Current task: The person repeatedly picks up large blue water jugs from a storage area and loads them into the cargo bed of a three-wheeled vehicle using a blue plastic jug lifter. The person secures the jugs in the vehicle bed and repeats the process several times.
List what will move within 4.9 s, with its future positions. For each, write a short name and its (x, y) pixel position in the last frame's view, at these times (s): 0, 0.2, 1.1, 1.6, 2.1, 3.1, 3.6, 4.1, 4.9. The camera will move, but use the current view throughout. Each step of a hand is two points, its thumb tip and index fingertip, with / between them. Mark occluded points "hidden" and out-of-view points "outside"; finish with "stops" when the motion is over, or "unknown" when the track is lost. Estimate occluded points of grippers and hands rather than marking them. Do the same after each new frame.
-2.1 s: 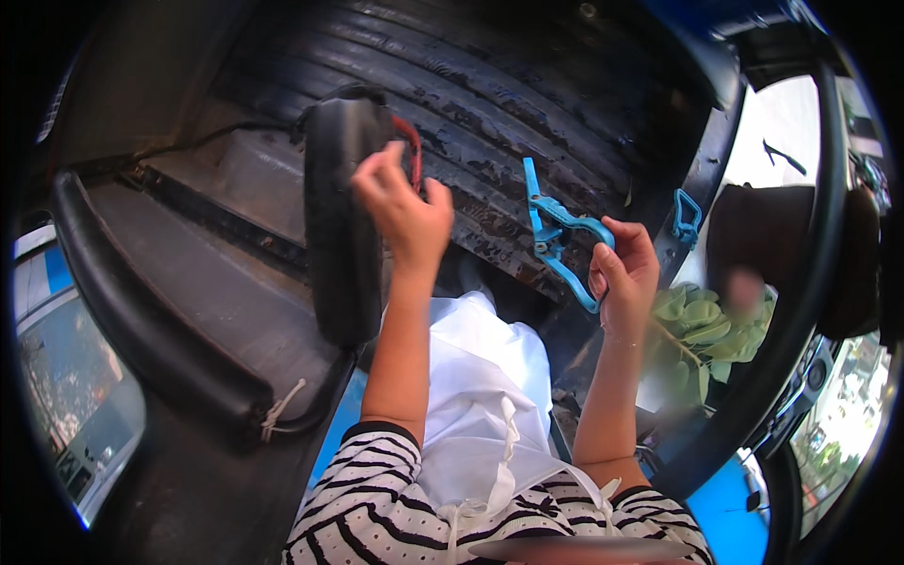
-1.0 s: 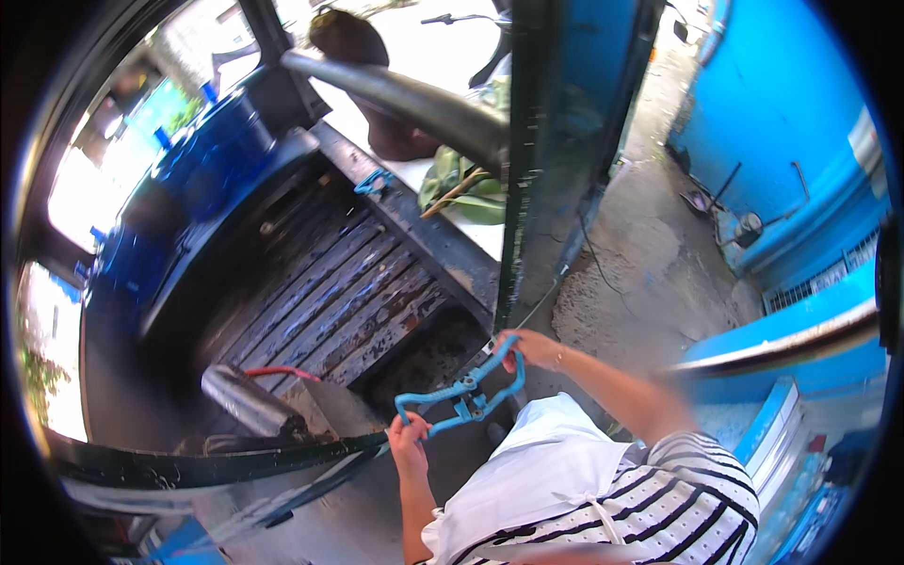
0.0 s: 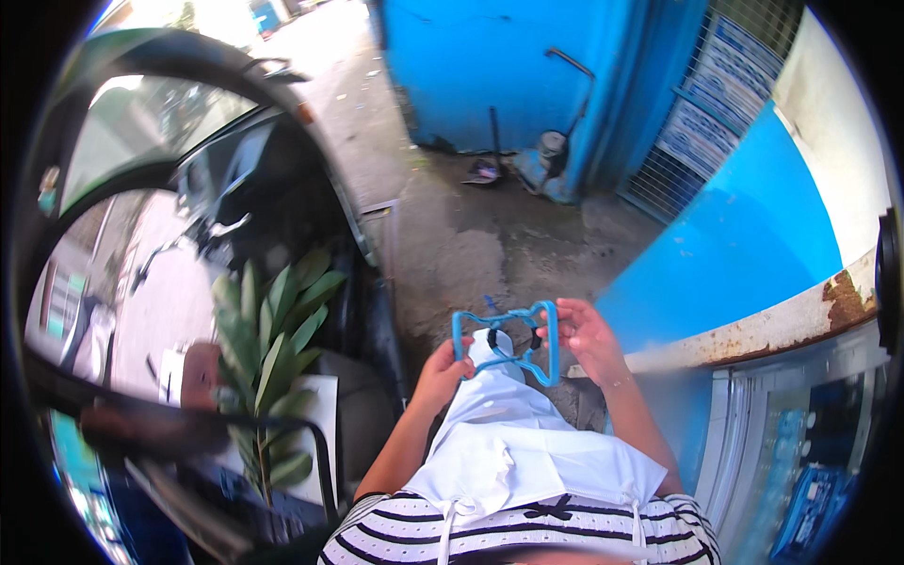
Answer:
light blue plastic jug lifter: (504, 342) (529, 236) (599, 117) (690, 140) (770, 197) (834, 324) (837, 425) hidden hidden
left hand: (470, 361)/(474, 340) (489, 251)/(496, 236) (588, 119)/(588, 117) (685, 131)/(687, 134) (764, 195)/(766, 204) (835, 321)/(833, 328) (839, 419)/(835, 425) (815, 512)/(813, 515) unknown
right hand: (571, 337)/(561, 300) (590, 242)/(586, 221) (614, 109)/(609, 108) (704, 146)/(701, 145) (784, 207)/(781, 205) (830, 341)/(827, 341) (839, 425)/(836, 426) unknown

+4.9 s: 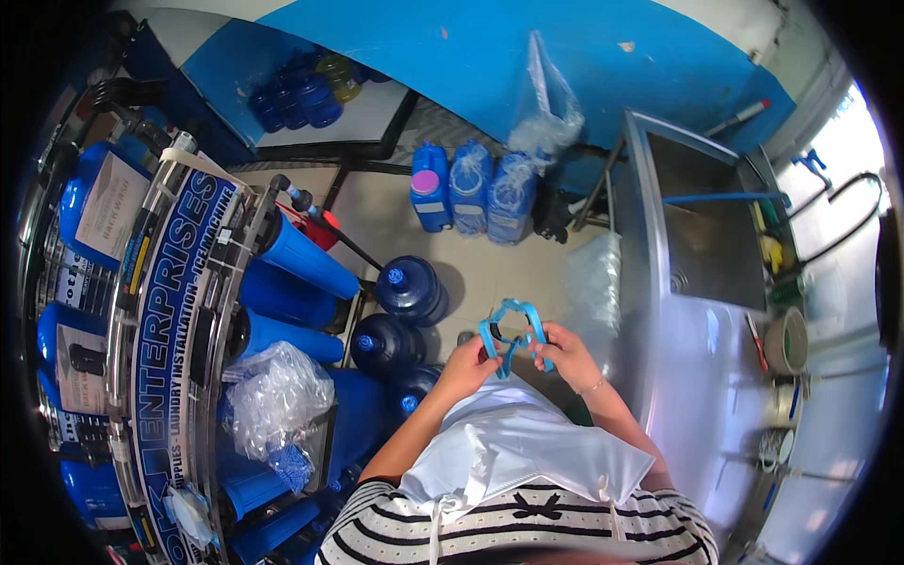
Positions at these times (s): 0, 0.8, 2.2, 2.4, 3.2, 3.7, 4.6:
light blue plastic jug lifter: (511, 335) (458, 145) (267, 105) (251, 113) (274, 96) (306, 71) (301, 81)
left hand: (500, 360)/(495, 349) (441, 157)/(432, 154) (265, 113)/(265, 114) (252, 117)/(253, 118) (268, 98)/(269, 101) (301, 73)/(302, 76) (297, 81)/(298, 76)
right hand: (538, 345)/(530, 330) (479, 135)/(473, 136) (269, 96)/(268, 99) (252, 106)/(251, 109) (280, 90)/(282, 91) (311, 64)/(315, 63) (299, 87)/(302, 87)

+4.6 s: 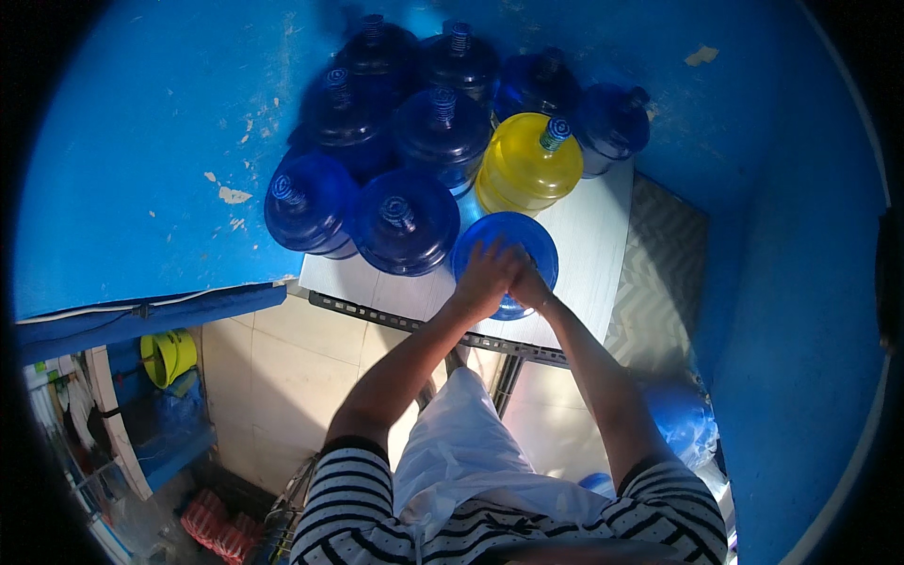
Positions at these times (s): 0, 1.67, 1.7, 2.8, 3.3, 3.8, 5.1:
light blue plastic jug lifter: (510, 268) (487, 538) (489, 539) (636, 557) (670, 551) (690, 544) outside
large blue water jug: (506, 260) (489, 480) (492, 481) (630, 523) (660, 528) (677, 527) outside
left hand: (506, 281)/(514, 265) (462, 540)/(467, 536) (467, 542)/(472, 537) (632, 558)/(633, 559) (673, 551)/(672, 550) (694, 541)/(693, 541) outside
right hand: (493, 278)/(498, 274) (467, 539)/(464, 535) (471, 539)/(466, 536) (626, 555)/(617, 552) (670, 549)/(662, 546) (694, 542)/(686, 540) outside

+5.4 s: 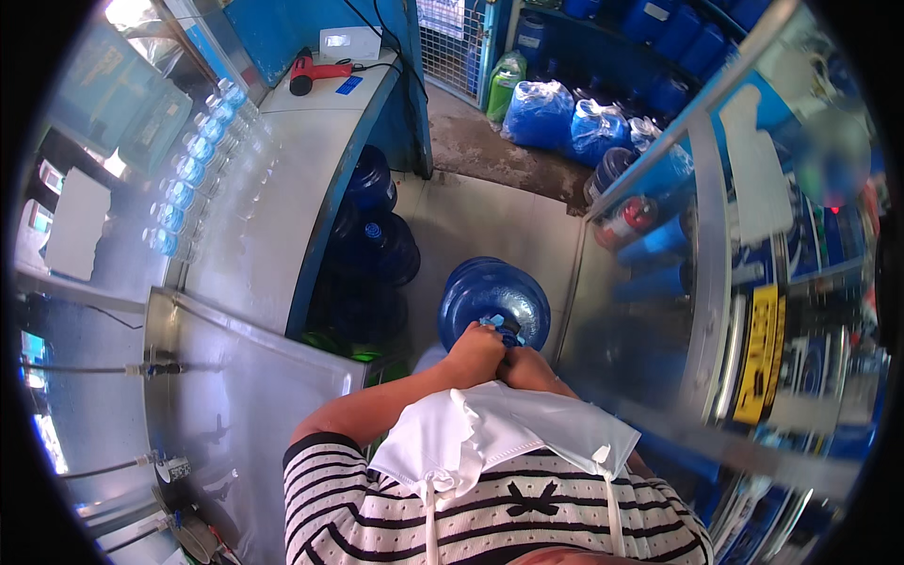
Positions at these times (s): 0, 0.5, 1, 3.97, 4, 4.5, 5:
light blue plastic jug lifter: (499, 331) (511, 152) (503, 69) (235, 73) (229, 76) (190, 128) (159, 199)
large blue water jug: (493, 302) (503, 136) (493, 62) (231, 83) (226, 86) (188, 139) (159, 211)
left hand: (492, 368)/(491, 357) (512, 171)/(509, 171) (509, 80)/(508, 81) (247, 64)/(245, 65) (242, 67)/(239, 67) (198, 119)/(196, 121) (164, 186)/(163, 186)
right hand: (494, 364)/(500, 366) (514, 176)/(520, 187) (511, 78)/(515, 86) (247, 65)/(250, 66) (241, 69)/(244, 69) (198, 123)/(202, 125) (165, 187)/(170, 187)

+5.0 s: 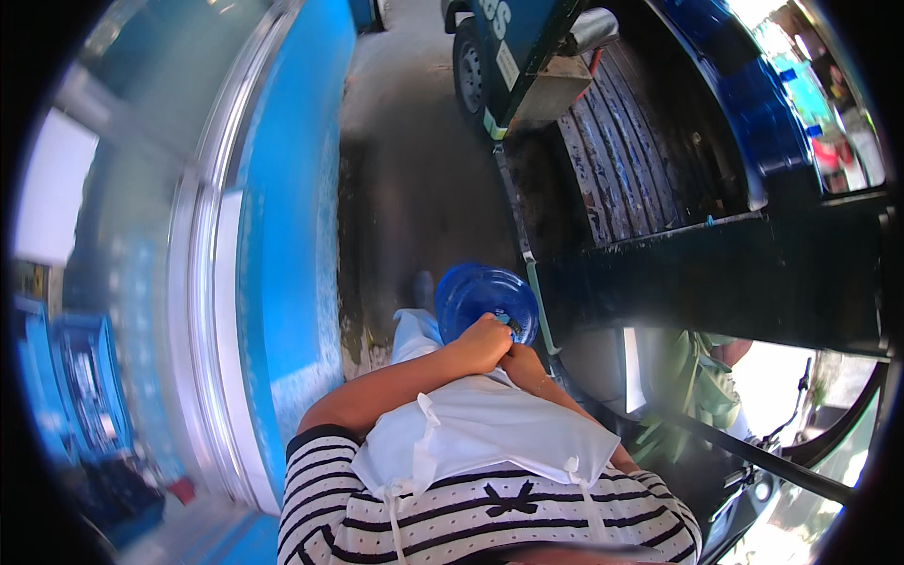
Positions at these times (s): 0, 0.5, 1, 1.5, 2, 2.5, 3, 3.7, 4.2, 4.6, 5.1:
light blue plastic jug lifter: (504, 323) (552, 203) (583, 110) (583, 114) (579, 117) (563, 118) (554, 127) (624, 125) (667, 134) (674, 136) (695, 134)
large blue water jug: (484, 301) (518, 156) (545, 124) (558, 116) (558, 120) (584, 122) (576, 131) (630, 124) (672, 127) (672, 125) (675, 115)
left hand: (491, 355)/(495, 353) (523, 192)/(531, 191) (573, 105)/(592, 98) (577, 106)/(593, 104) (570, 111)/(575, 109) (541, 107)/(545, 112) (538, 112)/(536, 113) (616, 105)/(608, 106) (658, 122)/(654, 123) (668, 124)/(673, 127) (702, 134)/(692, 129)
right hand: (495, 354)/(499, 356) (524, 197)/(527, 205) (574, 107)/(583, 116) (576, 118)/(583, 116) (573, 117)/(578, 115) (556, 106)/(557, 123) (542, 116)/(538, 124) (611, 114)/(608, 121) (655, 125)/(654, 130) (664, 131)/(663, 144) (692, 132)/(694, 145)

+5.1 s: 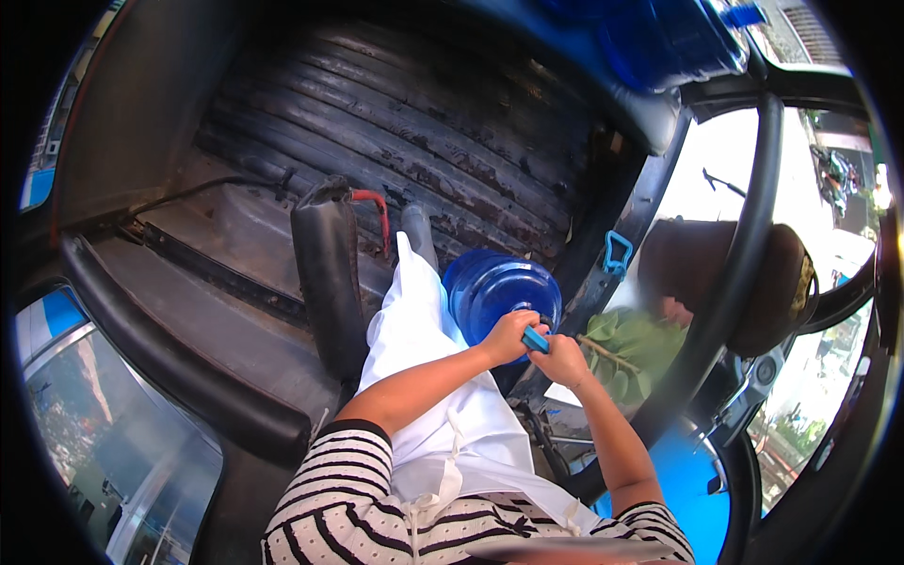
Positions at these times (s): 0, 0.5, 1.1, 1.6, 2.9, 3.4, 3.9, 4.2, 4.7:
light blue plastic jug lifter: (535, 338) (493, 225) (427, 88) (427, 62) (434, 75) (431, 67) (446, 36) outside hidden
large blue water jug: (501, 297) (457, 203) (395, 63) (409, 40) (437, 44) (421, 35) (419, 17) outside outside
left hand: (545, 329)/(529, 333) (496, 200)/(486, 215) (427, 77)/(418, 77) (429, 62)/(422, 51) (427, 3)/outside (426, 75)/(416, 67) (446, 41)/(428, 35) outside unknown
right hand: (529, 354)/(540, 355) (501, 246)/(513, 245) (432, 106)/(444, 106) (431, 74)/(441, 74) (432, 89)/(439, 90) (431, 83)/(432, 88) (454, 46)/(458, 53) outside unknown

